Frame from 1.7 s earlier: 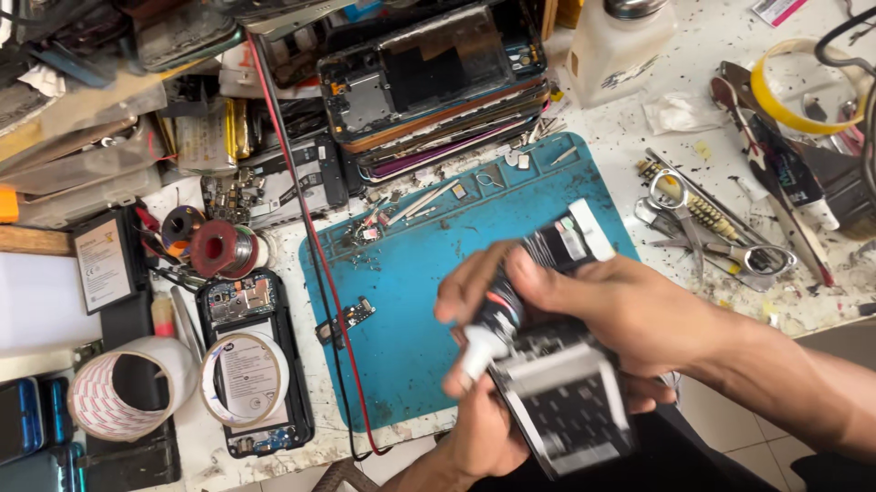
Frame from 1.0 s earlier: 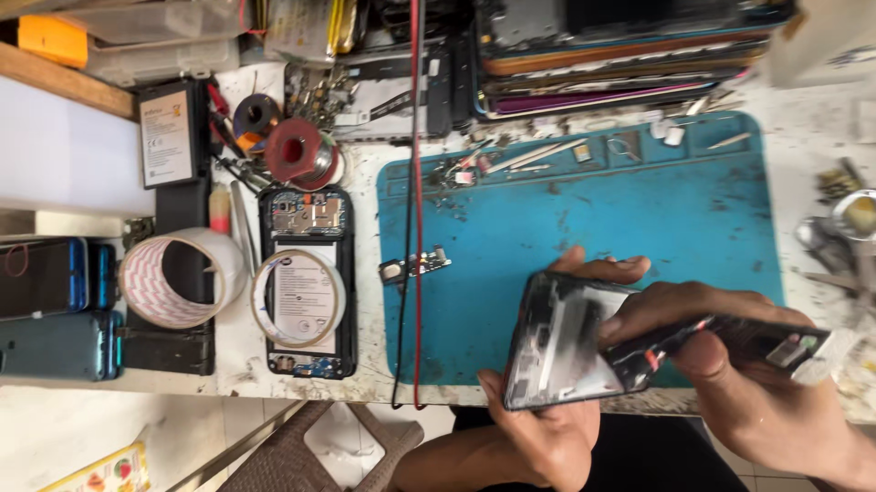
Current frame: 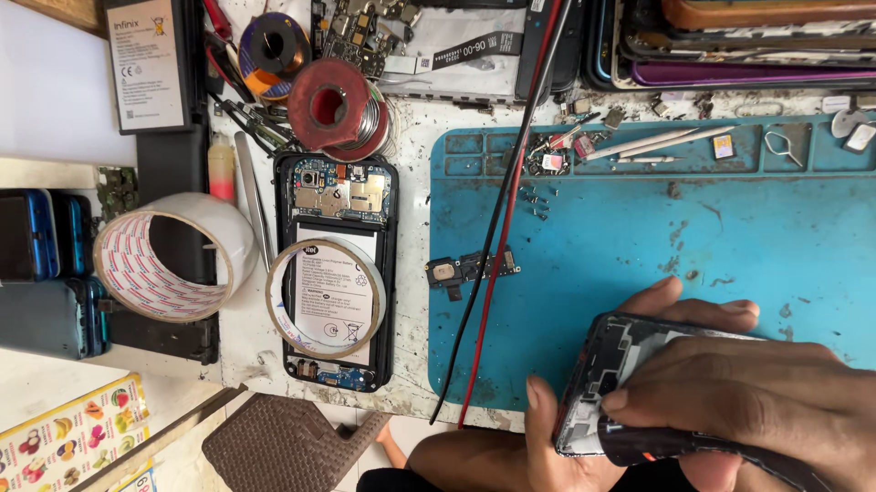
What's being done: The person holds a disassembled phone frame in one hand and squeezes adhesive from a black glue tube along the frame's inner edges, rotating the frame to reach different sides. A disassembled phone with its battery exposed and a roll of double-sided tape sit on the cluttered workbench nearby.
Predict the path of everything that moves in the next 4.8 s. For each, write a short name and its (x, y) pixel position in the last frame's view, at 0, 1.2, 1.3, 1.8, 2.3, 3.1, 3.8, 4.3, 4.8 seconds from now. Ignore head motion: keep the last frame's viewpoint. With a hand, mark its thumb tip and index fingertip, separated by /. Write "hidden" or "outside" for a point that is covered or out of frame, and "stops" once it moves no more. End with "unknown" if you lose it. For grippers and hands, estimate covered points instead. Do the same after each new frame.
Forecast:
black glue tube: (705, 448) (714, 416) (725, 407) (719, 441) (710, 441) (744, 374) (749, 372) (755, 398) (746, 399)
left hand: (510, 379)/(674, 282) (514, 372)/(671, 269) (511, 370)/(668, 267) (513, 370)/(673, 265) (512, 374)/(670, 275) (508, 362)/(654, 267) (512, 365)/(661, 266) (507, 362)/(665, 266) (510, 367)/(669, 267)
right hand: (690, 481)/(630, 397) (680, 438)/(635, 368) (681, 437)/(638, 372) (682, 455)/(640, 382) (681, 462)/(636, 387) (820, 336)/(689, 328) (793, 375)/(681, 340) (755, 397)/(695, 374) (767, 413)/(676, 369)

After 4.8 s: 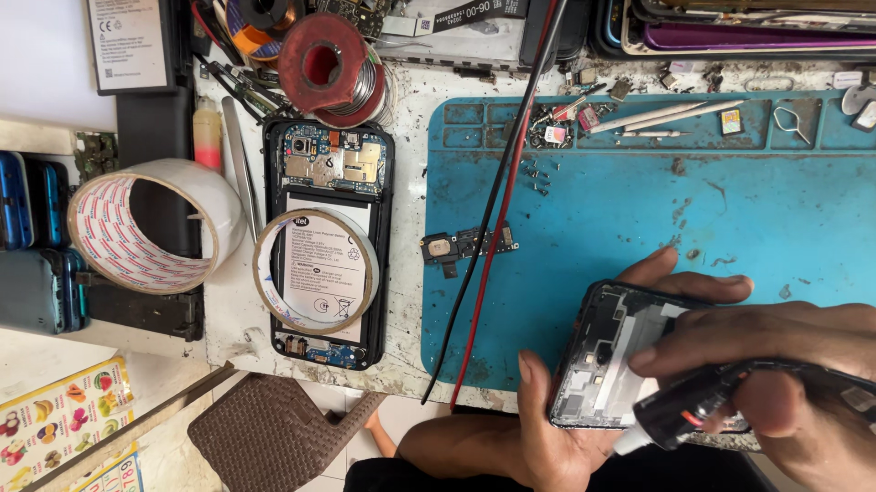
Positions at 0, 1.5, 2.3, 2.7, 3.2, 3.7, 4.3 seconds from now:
black glue tube: (739, 383) (708, 404) (707, 401) (707, 403) (710, 398) stops
left hand: (506, 346)/(668, 249) (501, 358)/(684, 258) (508, 365)/(678, 265) (508, 364)/(677, 266) (510, 365)/(676, 271) stops
right hand: (762, 395)/(669, 354) (724, 444)/(653, 368) (714, 442)/(654, 364) (718, 440)/(656, 364) (723, 438)/(661, 366) (703, 428)/(653, 355) (711, 425)/(661, 355)

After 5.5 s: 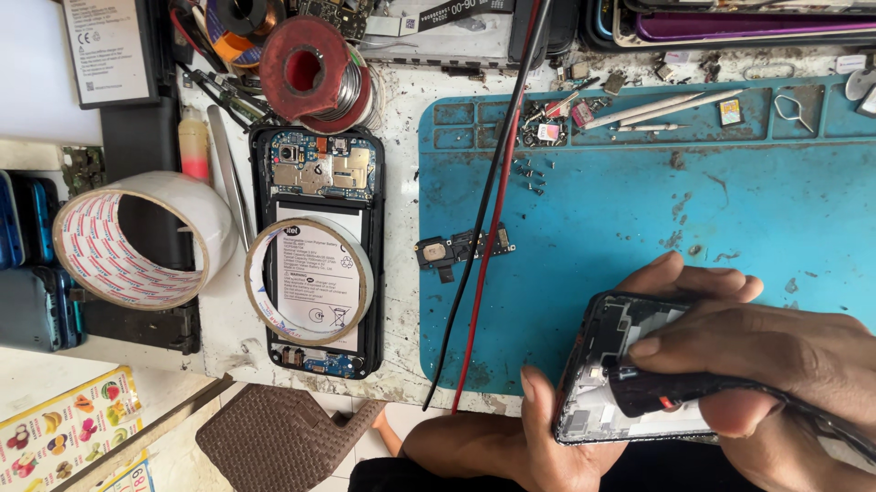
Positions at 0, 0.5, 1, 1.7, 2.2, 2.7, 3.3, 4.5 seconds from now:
disassembled phone frame: (652, 353) (653, 355) (655, 354) (654, 357) (653, 360) (651, 362) (651, 369) (651, 376)
black glue tube: (714, 385) (718, 382) (713, 396) (711, 386) (713, 378) (711, 373) (708, 364) (695, 351)
left hand: (502, 372)/(672, 271) (502, 372)/(672, 274) (504, 375)/(673, 264) (504, 371)/(667, 268) (504, 371)/(668, 263) (506, 372)/(668, 263) (502, 371)/(662, 264) (497, 369)/(649, 261)
right hand: (722, 413)/(663, 343) (717, 415)/(668, 343) (711, 429)/(666, 353) (697, 408)/(669, 342) (695, 396)/(668, 334) (696, 383)/(670, 331) (695, 364)/(667, 325) (702, 356)/(661, 321)

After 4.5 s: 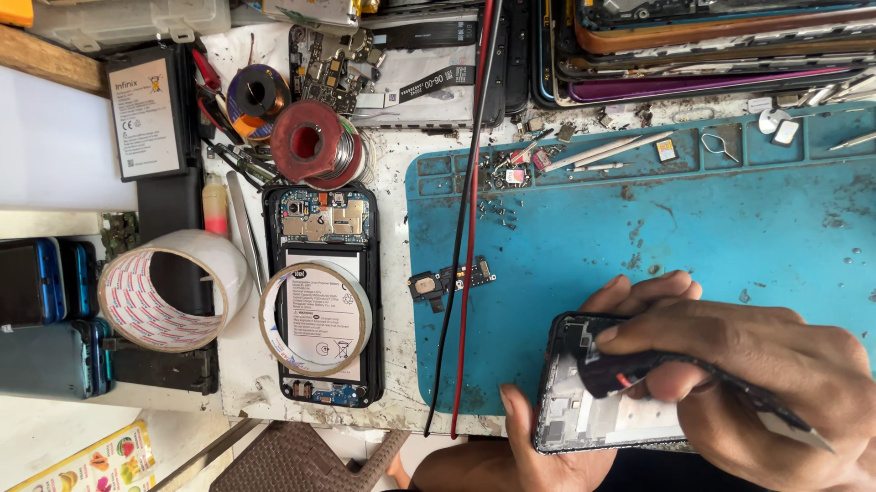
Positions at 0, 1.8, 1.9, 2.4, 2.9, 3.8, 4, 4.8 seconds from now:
black glue tube: (677, 365) (679, 351) (679, 347) (679, 346) (688, 339) (690, 335) (690, 334) (692, 327)
left hand: (488, 390)/(621, 282) (486, 389)/(615, 281) (483, 388)/(615, 284) (483, 389)/(614, 285) (487, 400)/(614, 289) (485, 395)/(619, 288) (488, 395)/(620, 287) (503, 410)/(612, 289)
right hand: (687, 369)/(641, 337) (671, 352)/(631, 319) (687, 358)/(635, 319) (690, 358)/(631, 316) (691, 356)/(660, 344) (695, 345)/(640, 303) (696, 338)/(639, 297) (712, 350)/(638, 298)

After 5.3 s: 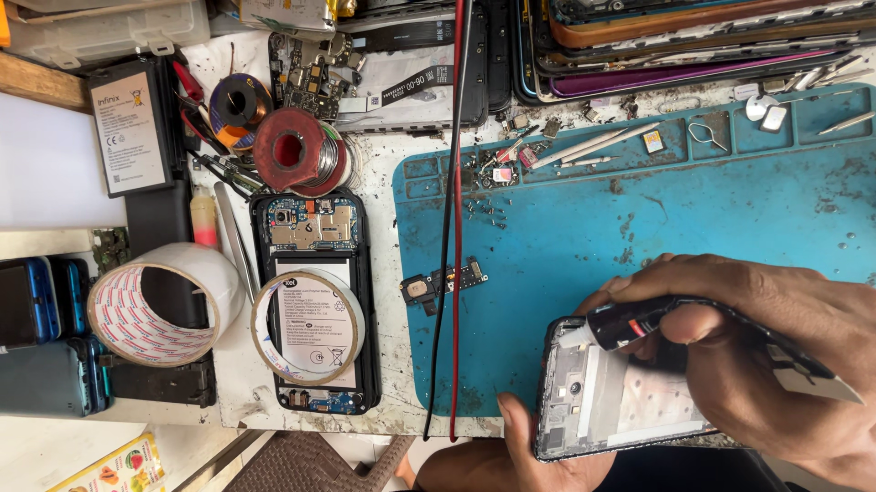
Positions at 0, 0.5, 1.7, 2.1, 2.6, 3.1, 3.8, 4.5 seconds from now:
black glue tube: (695, 312) (695, 314) (698, 309) (699, 309) (701, 305) (702, 304) (706, 300) (714, 297)
right hand: (721, 323)/(637, 282) (722, 319)/(637, 281) (726, 318)/(641, 274) (722, 323)/(642, 276) (717, 318)/(649, 268) (724, 319)/(655, 270) (718, 320)/(655, 264) (696, 343)/(655, 274)

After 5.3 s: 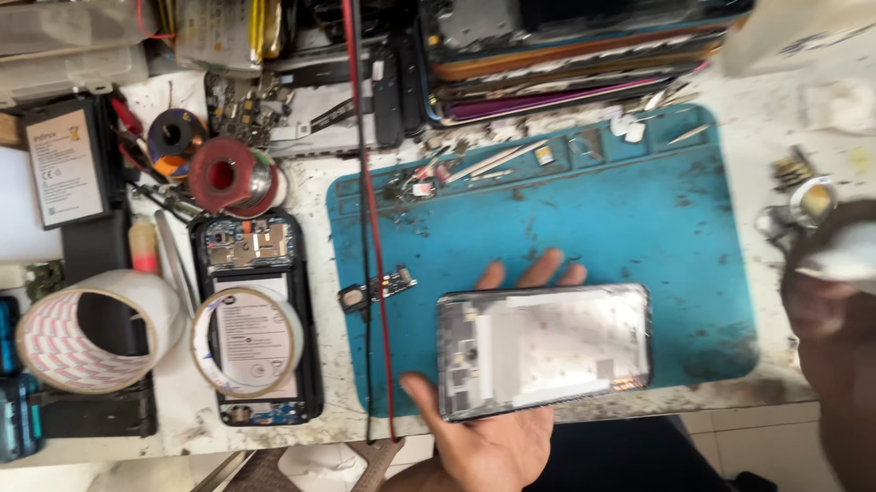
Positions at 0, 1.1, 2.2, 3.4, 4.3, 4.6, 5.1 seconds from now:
disassembled phone frame: (543, 350) (649, 379) (613, 343) stops
black glue tube: (846, 260) (729, 453) (649, 409) (646, 406) (637, 403) (652, 408) (649, 400)
left hand: (393, 380)/(491, 269) outside/(573, 383) (620, 490)/(536, 337) outside/(529, 341) stops
right hand: (858, 263)/(847, 250) (702, 422)/(686, 400) (660, 423)/(624, 371) (666, 433)/(624, 377) (634, 436)/(592, 374) (701, 439)/(647, 379) (664, 433)/(608, 378)

